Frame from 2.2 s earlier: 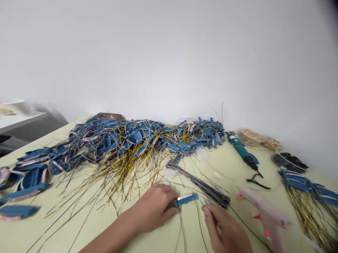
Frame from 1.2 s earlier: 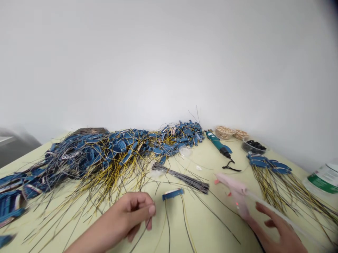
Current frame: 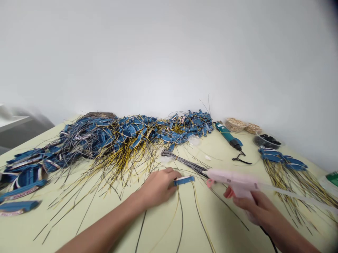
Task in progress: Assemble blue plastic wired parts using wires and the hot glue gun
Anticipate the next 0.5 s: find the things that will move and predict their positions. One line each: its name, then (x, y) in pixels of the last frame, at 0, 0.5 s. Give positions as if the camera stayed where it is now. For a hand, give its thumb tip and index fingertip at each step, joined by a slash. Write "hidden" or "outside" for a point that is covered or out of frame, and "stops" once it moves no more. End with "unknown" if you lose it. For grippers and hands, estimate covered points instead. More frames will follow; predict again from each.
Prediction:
pink hot glue gun: (238, 185) (218, 186)
right hand: (233, 196)/(231, 199) (217, 198)/(213, 199)

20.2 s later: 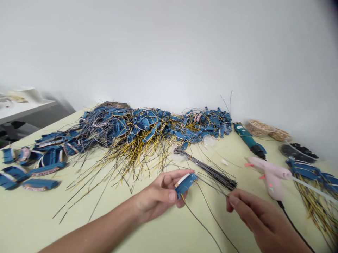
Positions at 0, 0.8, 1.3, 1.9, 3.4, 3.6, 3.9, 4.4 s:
blue plastic part with wires: (185, 184) (183, 177) (182, 178) (183, 181) (183, 184) (184, 186) (184, 188) (184, 190)
single black wire: (221, 193) (211, 191) (209, 191) (206, 194) hidden (204, 191) (200, 186) (200, 188)
left hand: (178, 200)/(194, 173) (176, 185)/(185, 163) (176, 185)/(186, 163) (178, 187)/(188, 166) (176, 193)/(191, 174) (177, 197)/(191, 175) (178, 200)/(191, 175) (179, 208)/(191, 177)
right hand: (230, 198)/(230, 216) (219, 194)/(221, 213) (216, 193)/(219, 210) (211, 198)/(210, 210) unknown

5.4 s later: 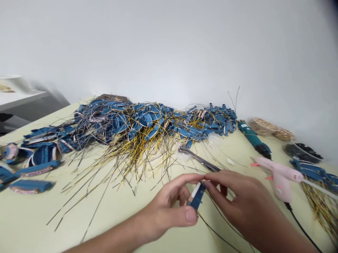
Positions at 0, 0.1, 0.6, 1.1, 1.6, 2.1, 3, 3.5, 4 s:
blue plastic part with wires: (198, 196) (197, 196) (196, 198) (197, 201) (198, 203) (196, 200) (200, 208) stops
left hand: (196, 221)/(201, 180) (196, 221)/(200, 177) (201, 231)/(195, 172) (205, 245)/(192, 174) (205, 250)/(192, 176) (205, 243)/(193, 177) (207, 250)/(194, 182) outside/(195, 186) outside/(195, 194)
right hand: (209, 183)/(202, 184) (208, 183)/(203, 190) (206, 182)/(204, 190) (206, 185)/(202, 188) (206, 185)/(202, 190) (205, 183)/(201, 186) (206, 187)/(201, 188) (207, 190)/(201, 190) (206, 192)/(200, 191)

